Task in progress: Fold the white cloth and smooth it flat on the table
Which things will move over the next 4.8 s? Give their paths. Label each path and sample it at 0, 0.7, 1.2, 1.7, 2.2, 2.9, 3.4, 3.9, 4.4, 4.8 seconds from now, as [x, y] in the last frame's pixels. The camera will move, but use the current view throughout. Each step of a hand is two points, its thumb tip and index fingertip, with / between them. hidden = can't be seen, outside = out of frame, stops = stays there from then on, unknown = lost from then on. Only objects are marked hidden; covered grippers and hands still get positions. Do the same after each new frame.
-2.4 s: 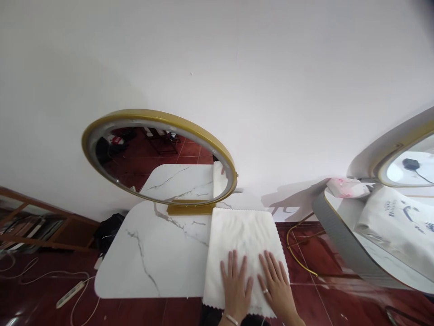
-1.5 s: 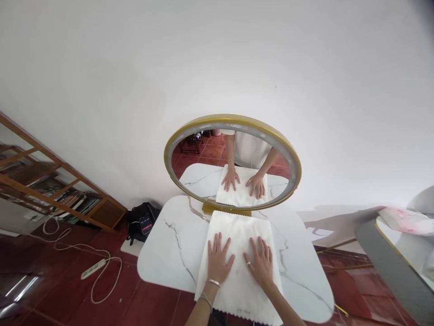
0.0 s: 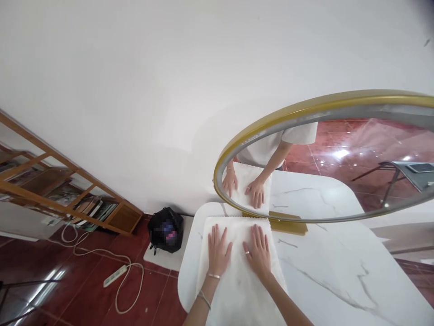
white cloth: [239, 268] [228, 238] [217, 278] [256, 282] [219, 280] [312, 286] [329, 309] outside outside [376, 170]
left hand: [228, 244]/[226, 229] [216, 213]/[215, 202] [201, 271]/[198, 254] [244, 285]/[241, 260] [206, 266]/[204, 249] [271, 249]/[261, 236] [291, 257]/[294, 256] [313, 285]/[309, 288] [365, 178]/[342, 177] [419, 84]/[392, 91]
right hand: [244, 242]/[252, 227] [227, 211]/[225, 202] [212, 270]/[208, 253] [252, 283]/[254, 262] [220, 270]/[217, 252] [314, 301]/[313, 281] [320, 272]/[313, 252] [351, 294]/[343, 291] outside outside

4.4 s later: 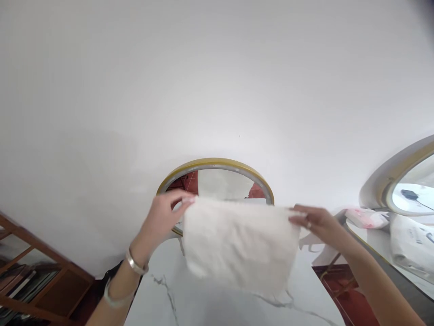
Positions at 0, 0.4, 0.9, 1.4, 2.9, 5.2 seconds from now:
white cloth: [241, 246] [243, 192] [249, 211] [225, 189] [196, 199] [222, 217]
left hand: [193, 198]/[195, 199] [233, 155]/[231, 156] [263, 178]/[258, 180] [204, 164]/[208, 159] [178, 204]/[165, 198] [210, 223]/[212, 223]
right hand: [291, 220]/[286, 216] [280, 176]/[285, 175] [268, 198]/[267, 195] [234, 173]/[235, 161] [183, 191]/[169, 179] unknown

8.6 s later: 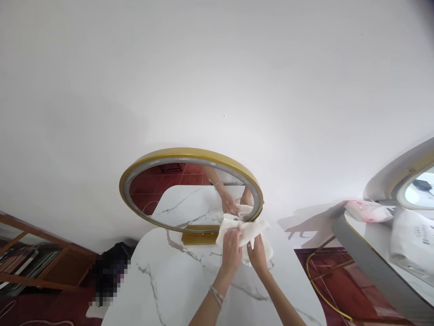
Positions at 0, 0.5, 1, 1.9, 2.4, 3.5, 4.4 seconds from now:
white cloth: [244, 235] [245, 264] [246, 268] [241, 276] [270, 278] [267, 289] [260, 259]
left hand: [237, 243]/[244, 235] [245, 299]/[239, 279] [212, 272]/[211, 274] [206, 286]/[204, 291] [204, 271]/[200, 260] [242, 265]/[240, 252] [241, 225]/[237, 219]
right hand: [250, 241]/[248, 228] [272, 269]/[253, 259] [293, 278]/[275, 268] [282, 284]/[282, 283] [348, 275]/[338, 257] [283, 271]/[277, 258] [255, 233]/[252, 221]

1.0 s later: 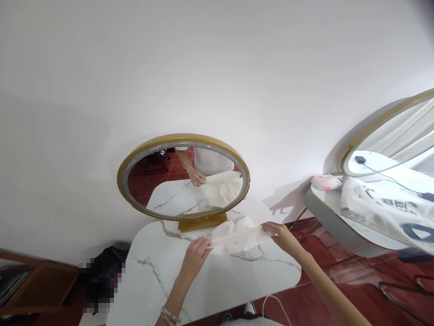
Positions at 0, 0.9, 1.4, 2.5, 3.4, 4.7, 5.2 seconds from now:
white cloth: [239, 237] [236, 246] [258, 232] [257, 254] [249, 234] [262, 245] [256, 236]
left hand: [211, 246]/[210, 249] [206, 260]/[205, 266] [206, 238]/[201, 232] [236, 240]/[233, 230] [231, 209]/[227, 204] [263, 245]/[256, 232] [251, 233]/[248, 220]
right hand: [275, 237]/[262, 233] [268, 244]/[268, 245] [309, 216]/[303, 208] [268, 237]/[263, 229] [244, 213]/[241, 204] [267, 242]/[264, 229] [258, 227]/[254, 215]

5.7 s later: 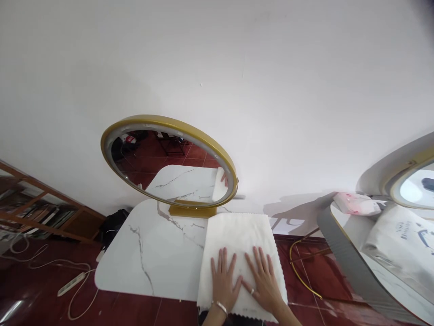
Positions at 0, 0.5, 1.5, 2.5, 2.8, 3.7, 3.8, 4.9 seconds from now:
white cloth: [241, 263] [241, 263] [178, 255] [157, 256] [152, 253] [144, 244] [137, 260] [137, 259]
left hand: [238, 275]/[236, 255] [212, 223]/[216, 222] [176, 232]/[172, 219] [155, 252]/[154, 236] [150, 237]/[151, 226] [142, 223]/[142, 214] [133, 238]/[132, 228] [129, 255]/[130, 242]
right hand: [244, 277]/[246, 253] [247, 263]/[251, 245] [167, 278]/[167, 256] [166, 232]/[169, 219] [159, 230]/[165, 217] [135, 243]/[141, 229] [122, 271]/[129, 248] [127, 266]/[131, 246]

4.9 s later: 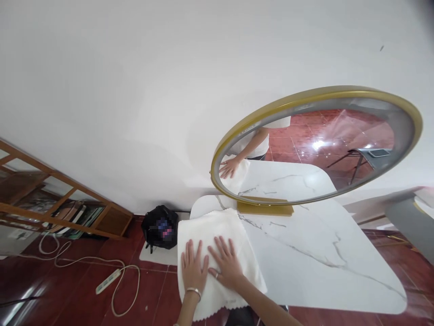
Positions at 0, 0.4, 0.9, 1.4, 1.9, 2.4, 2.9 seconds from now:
white cloth: [217, 260] [253, 263] [311, 270] [317, 272] [330, 292] [373, 234] [334, 156]
left hand: [204, 256]/[201, 241] [236, 255]/[233, 239] [269, 229]/[265, 216] [284, 239]/[289, 238] [298, 243]/[301, 246] [303, 159]/[296, 160] [406, 118]/[381, 107]
right hand: [210, 269]/[208, 247] [245, 269]/[243, 248] [305, 291]/[308, 263] [302, 249]/[293, 236] [350, 268]/[370, 274] outside/[430, 221] [394, 150]/[391, 145]

